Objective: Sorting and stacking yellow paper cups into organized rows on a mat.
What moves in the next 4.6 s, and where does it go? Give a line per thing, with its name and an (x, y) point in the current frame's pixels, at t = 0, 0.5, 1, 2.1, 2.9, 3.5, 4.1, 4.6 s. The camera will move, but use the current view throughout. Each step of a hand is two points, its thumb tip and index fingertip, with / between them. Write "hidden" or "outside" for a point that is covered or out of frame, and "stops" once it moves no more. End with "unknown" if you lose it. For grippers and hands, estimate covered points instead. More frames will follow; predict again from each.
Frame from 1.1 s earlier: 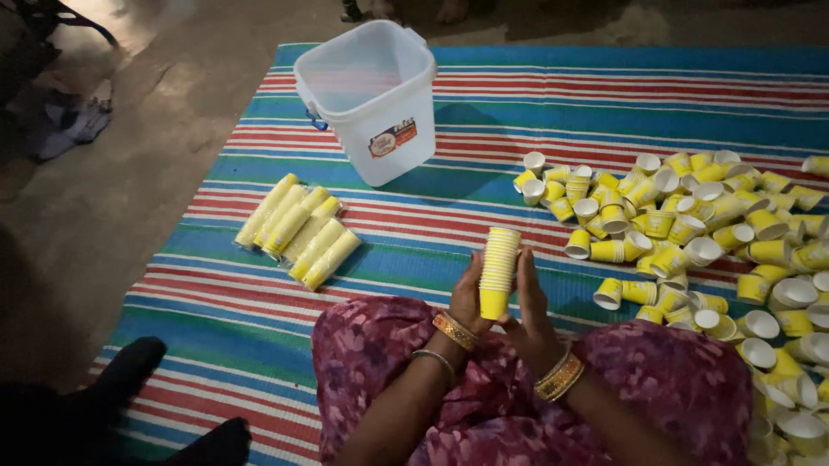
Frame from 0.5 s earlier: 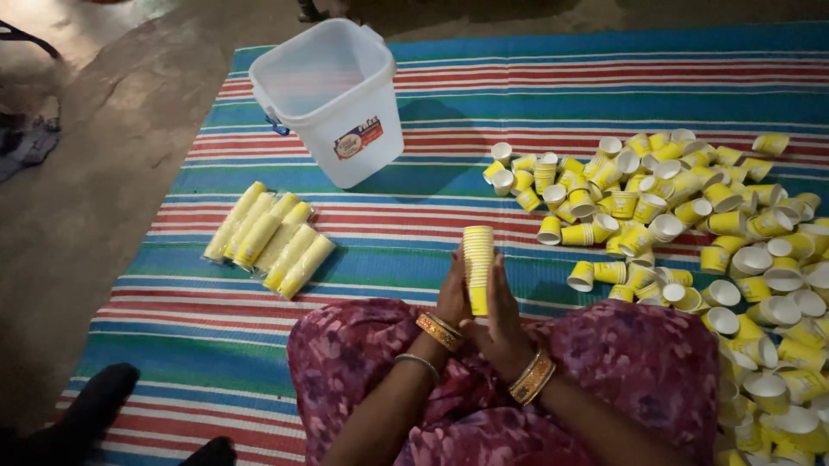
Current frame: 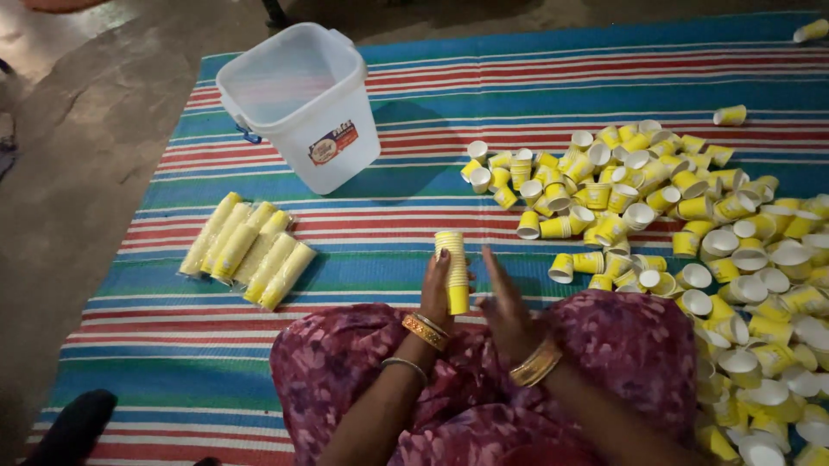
stack of yellow paper cups: (453, 272) (449, 272) (446, 273) (469, 281) (466, 270) (466, 266) (457, 271) (450, 273)
left hand: (444, 252)/(455, 252) (442, 251)/(453, 252) (436, 252)/(448, 249) (456, 259)/(483, 254) (449, 253)/(455, 231) (451, 255)/(451, 238) (443, 253)/(458, 246) (434, 255)/(449, 250)
right hand: (479, 300)/(488, 251) (712, 258)/(706, 249) (761, 255)/(766, 253) (490, 219)/(482, 209) (476, 266)/(491, 219) (463, 282)/(484, 234) (480, 278)/(486, 236) (616, 216)/(618, 210)

